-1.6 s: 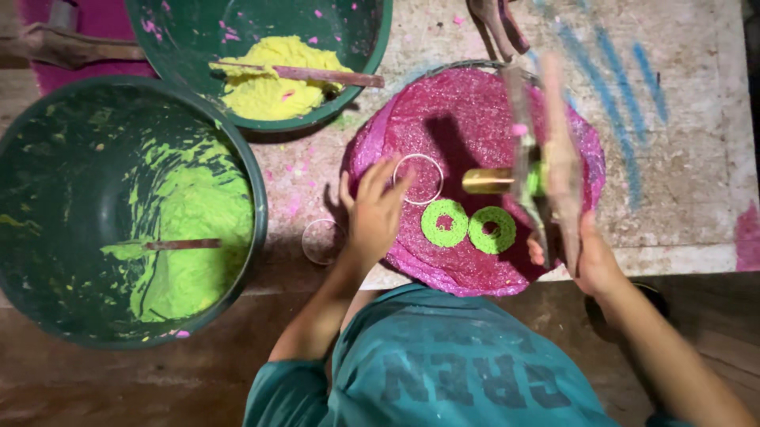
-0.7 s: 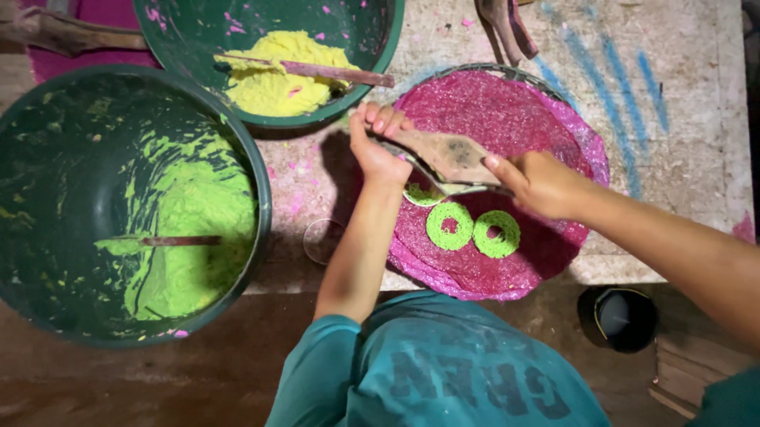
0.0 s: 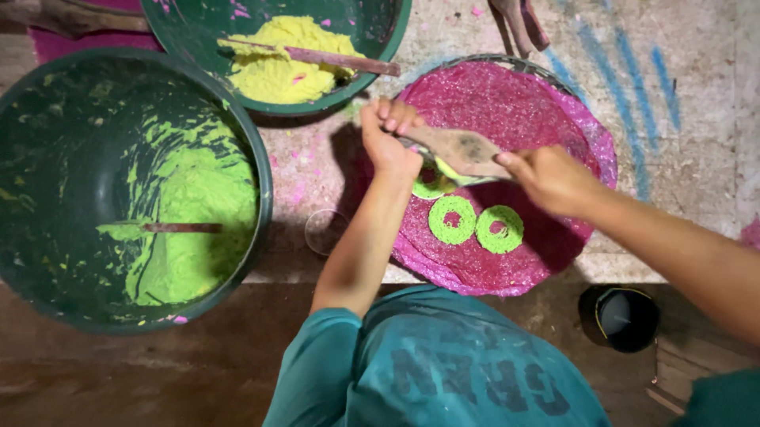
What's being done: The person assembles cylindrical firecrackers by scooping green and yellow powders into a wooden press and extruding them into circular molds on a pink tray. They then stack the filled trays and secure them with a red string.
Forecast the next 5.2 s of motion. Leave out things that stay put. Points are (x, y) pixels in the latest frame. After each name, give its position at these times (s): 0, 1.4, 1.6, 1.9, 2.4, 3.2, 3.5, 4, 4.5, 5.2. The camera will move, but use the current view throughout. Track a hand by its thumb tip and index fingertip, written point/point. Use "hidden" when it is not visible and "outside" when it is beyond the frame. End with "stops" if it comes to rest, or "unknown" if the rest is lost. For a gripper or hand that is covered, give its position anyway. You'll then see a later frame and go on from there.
wooden dough press with brass nozzle: (463, 154) (473, 333) (454, 378) (369, 398) (36, 223) outside outside outside (2, 186) (18, 190)
wooden spatula with green dough: (166, 228) (166, 228) (166, 228) (166, 228) hidden hidden (164, 170) (70, 152) (31, 173) (20, 185)
left hand: (370, 98)/(385, 109) (472, 394)/(533, 339) (424, 372)/(438, 347) (327, 371)/(335, 343) (99, 264)/(125, 236) outside outside outside (49, 193)/outside (64, 202)/outside
right hand: (506, 157)/(518, 182) (547, 353)/(571, 282) (522, 406)/(515, 330) (444, 422)/(451, 361) (29, 106)/outside (137, 134)/(150, 135) (160, 169)/(136, 181) (54, 134)/(33, 139) (26, 170)/outside outside

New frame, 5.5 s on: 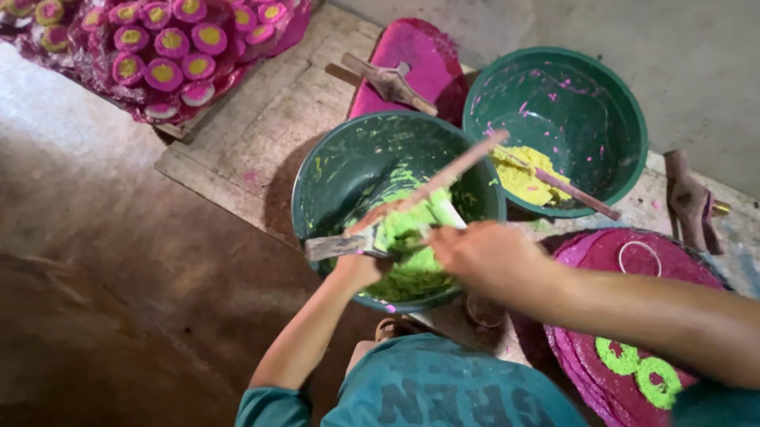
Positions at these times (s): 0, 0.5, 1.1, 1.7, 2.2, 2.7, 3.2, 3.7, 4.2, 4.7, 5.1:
wooden dough press with brass nozzle: (389, 223) (395, 221) (359, 178) (343, 184) (328, 178) (345, 177) (425, 243) (638, 417) (652, 384) (747, 424) (749, 410)
wooden spatula with green dough: (418, 238) (418, 237) (401, 230) (448, 157) (410, 146) (390, 166) (386, 203) (382, 237) stops
white ring mold: (640, 261) (640, 261) (640, 261) (640, 261) (640, 261) (640, 261) (640, 261) (640, 261) (640, 261) (640, 261) (580, 315)
round tray lined with pink sheets: (641, 332) (641, 332) (641, 332) (641, 332) (641, 332) (641, 332) (641, 332) (641, 332) (641, 332) (591, 344) (615, 337)
left hand: (405, 240)/(405, 198) (401, 231)/(402, 189) (376, 197)/(360, 162) (347, 213)/(342, 185) (340, 214)/(339, 183) (364, 211)/(357, 188) (421, 283)/(434, 268) (626, 423)/(621, 398) (598, 357)/(618, 333) (529, 291)/(517, 271) (552, 358)/(569, 331)
right hand: (459, 254)/(443, 234) (459, 249)/(444, 229) (435, 260)/(422, 232) (477, 189)/(465, 161) (445, 169)/(432, 146) (416, 190)/(408, 173) (491, 237)/(480, 184) outside outside/(637, 423) outside outside/(699, 421)

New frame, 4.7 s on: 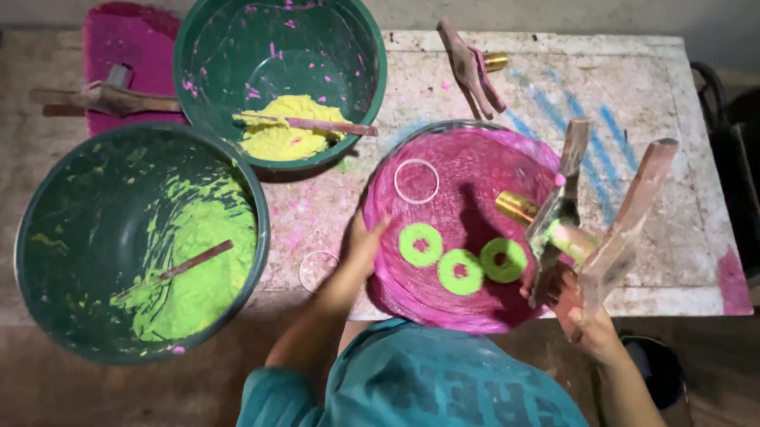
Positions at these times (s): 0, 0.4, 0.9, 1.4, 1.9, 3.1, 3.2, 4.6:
wooden dough press with brass nozzle: (568, 235) (557, 227) (538, 234) (569, 243) (561, 236) (451, 221) (448, 215) (568, 229)
white ring mold: (416, 181) (406, 223) (429, 234) (421, 231) stops
round tray lined with pink sheets: (465, 225) (454, 214) (465, 209) (472, 206) (473, 207) (473, 207) (473, 207) (468, 214)
left hand: (387, 217)/(373, 203) (417, 271)/(418, 241) (429, 276)/(431, 248) (422, 268)/(425, 253) (396, 238)/(370, 215) (365, 176)/(384, 171) (362, 161)/(380, 162) (407, 200)/(393, 150)
right hand: (573, 313)/(550, 264) (561, 299)/(536, 254) (549, 309)/(529, 271) (566, 313)/(554, 270) (575, 305)/(549, 266) (492, 238)/(501, 275) (483, 233)/(492, 259) (625, 270)/(548, 254)

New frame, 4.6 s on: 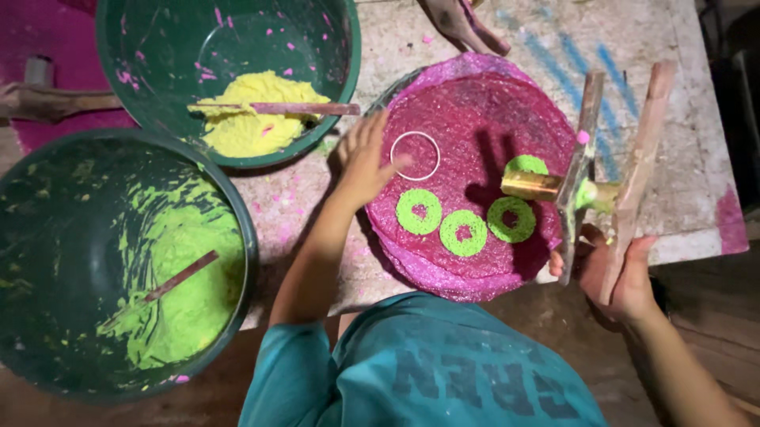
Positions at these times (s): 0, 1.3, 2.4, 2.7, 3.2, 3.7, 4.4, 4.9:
wooden dough press with brass nozzle: (591, 193) (463, 172) (474, 180) (578, 158) (658, 202) (551, 195) (533, 172) (510, 169)
white ring mold: (414, 155) (414, 155) (414, 155) (437, 199) (480, 183) (492, 186) (512, 190) (512, 190)
round tray lined with pink sheets: (473, 178) (495, 177) stops
left hand: (405, 170)/(384, 114) (335, 120)/(371, 129) (374, 133)/(405, 134) (435, 221)/(434, 157) (469, 211)/(486, 142) (506, 126)/(525, 116) (454, 118)/(462, 136) (445, 112)/(448, 132)
right hand: (660, 239)/(566, 220) (508, 177)/(516, 219) (526, 188)/(528, 211) (630, 193)/(579, 210) (700, 252)/(615, 239) (605, 213)/(574, 245) (574, 179)/(578, 200) (551, 179)/(548, 185)

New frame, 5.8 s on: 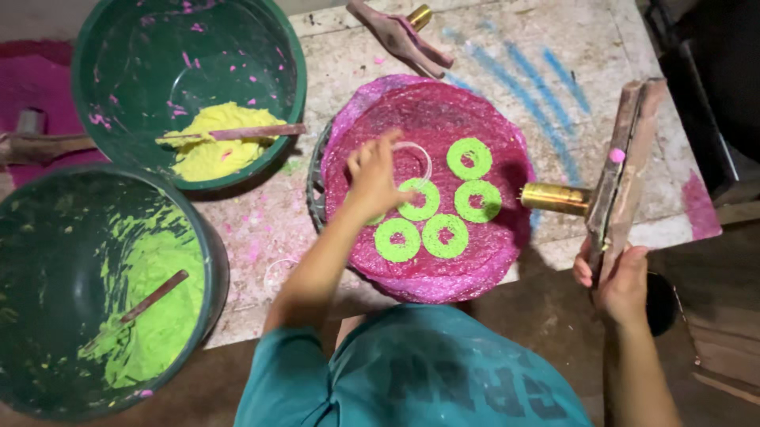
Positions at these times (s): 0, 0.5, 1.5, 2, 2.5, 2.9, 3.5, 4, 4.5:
wooden dough press with brass nozzle: (612, 190) (416, 368) outside outside outside outside outside outside outside
wooden spatula with green dough: (140, 307) (140, 307) (121, 308) (114, 309) (107, 314) (100, 353) outside outside outside
white ring mold: (407, 165) (340, 155) stops
left hand: (414, 199)/(395, 135) (476, 390)/(501, 374) outside outside outside outside (35, 374)/outside (19, 379)/outside outside
right hand: (645, 248)/(588, 244) (492, 379)/(503, 315) outside (134, 293)/(129, 288) (128, 311)/(124, 307) (105, 352)/(103, 350) outside outside outside

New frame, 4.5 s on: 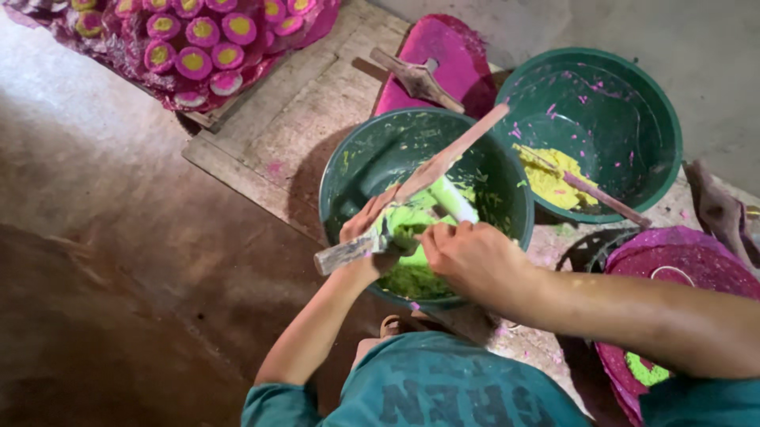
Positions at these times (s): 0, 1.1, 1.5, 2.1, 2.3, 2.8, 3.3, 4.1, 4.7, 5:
wooden dough press with brass nozzle: (398, 219) (362, 162) (400, 196) outside outside outside outside (722, 416) (696, 366) (709, 377)
wooden spatula with green dough: (416, 237) (404, 217) (441, 261) stops
round tray lined with pink sheets: (677, 323) (677, 323) (677, 323) (677, 323) (677, 323) (695, 397) (722, 409) (707, 392) stops
left hand: (407, 233)/(394, 185) (374, 184)/(344, 143) (406, 237)/(410, 223) outside outside (618, 297)/(614, 268) (565, 368)/(566, 333) (698, 308)/(735, 308) (632, 265)/(646, 275) (638, 276)/(647, 285)
right hand: (454, 246)/(452, 238) (438, 247)/(429, 224) (485, 244)/(485, 202) outside outside outside outside outside (741, 410)/outside (754, 413)/outside

